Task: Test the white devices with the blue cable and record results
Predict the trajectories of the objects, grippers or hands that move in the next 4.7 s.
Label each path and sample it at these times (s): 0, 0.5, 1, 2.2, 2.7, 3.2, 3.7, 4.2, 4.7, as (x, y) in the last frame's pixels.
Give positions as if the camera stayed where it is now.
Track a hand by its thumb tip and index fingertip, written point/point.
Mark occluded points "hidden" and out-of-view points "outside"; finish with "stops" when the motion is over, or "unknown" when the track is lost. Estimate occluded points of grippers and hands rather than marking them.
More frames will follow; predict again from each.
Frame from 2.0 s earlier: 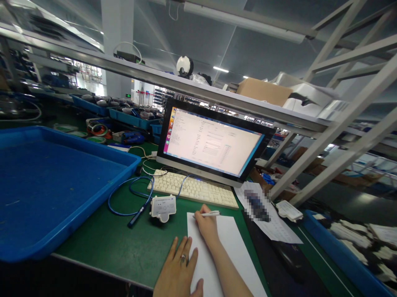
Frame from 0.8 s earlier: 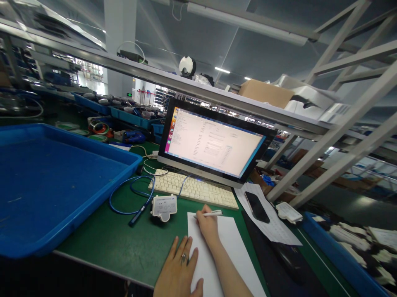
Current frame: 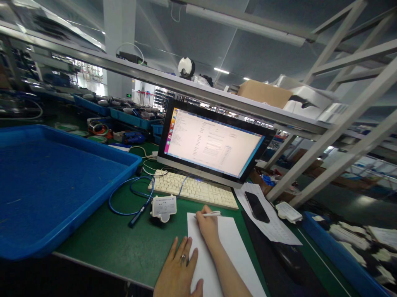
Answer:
white pen: (210, 214) (210, 213) (211, 214) (215, 215) (219, 213) (218, 213) stops
left hand: (196, 280)/(199, 252) (201, 281)/(200, 251) (201, 282)/(199, 251) (195, 266)/(197, 250) unknown
right hand: (200, 213)/(203, 218) (200, 213)/(203, 219) (201, 212)/(203, 218) (204, 206)/(205, 206) (209, 207)/(210, 211) (207, 207)/(209, 213) (205, 213)/(206, 218) stops

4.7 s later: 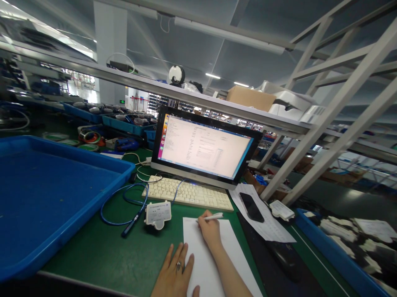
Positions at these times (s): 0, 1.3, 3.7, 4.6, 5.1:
white pen: (211, 218) (216, 216) (231, 245) stops
white plastic device: hidden hidden outside (253, 223) (163, 224)
left hand: (197, 283)/(194, 257) (189, 280)/(194, 257) unknown
right hand: (201, 218)/(202, 223) (205, 212)/(205, 217) outside (270, 223)/(271, 208) (171, 219)/(173, 213)

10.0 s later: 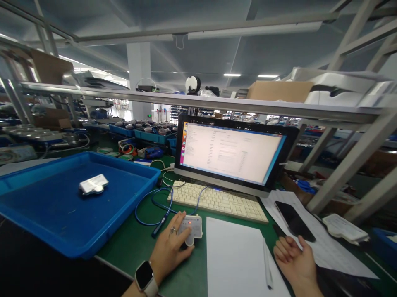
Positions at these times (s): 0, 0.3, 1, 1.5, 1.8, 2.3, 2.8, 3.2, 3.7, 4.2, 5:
blue cable with probe: (159, 226) (159, 226) (159, 226) (159, 226) (161, 221) (175, 205) (184, 213) (184, 215) stops
left hand: (189, 241)/(191, 229) (189, 241)/(192, 229) (188, 240)/(192, 228) (175, 222)/(175, 210) (158, 227)/(160, 223) (175, 213)/(175, 207) (183, 218)/(184, 210) (183, 224)/(184, 215) stops
right hand: (295, 232)/(293, 243) (294, 233)/(293, 244) (294, 233)/(293, 243) (296, 234)/(294, 244) (294, 233)/(293, 243) (297, 235)/(296, 245) (343, 252)/(340, 267) (338, 285)/(338, 269) (331, 283)/(327, 265) stops

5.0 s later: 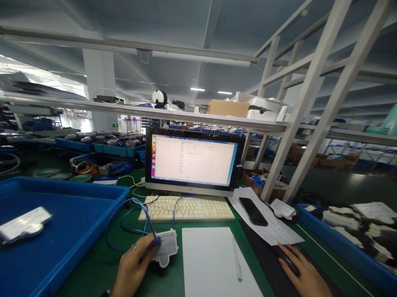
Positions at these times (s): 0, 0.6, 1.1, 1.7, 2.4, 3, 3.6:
white pen: (237, 259) (237, 259) (237, 259) (236, 242) (207, 230) (208, 234) (209, 234)
blue cable with probe: (157, 239) (156, 240) (123, 257) (127, 273) stops
left hand: (154, 250)/(156, 238) (155, 249)/(157, 236) (123, 264)/(126, 252) outside outside outside outside
right hand: (282, 260)/(278, 245) (281, 260)/(278, 245) (262, 258)/(248, 244) (236, 236)/(234, 238) (196, 229)/(200, 233) (199, 234)/(202, 240) (199, 234)/(203, 240)

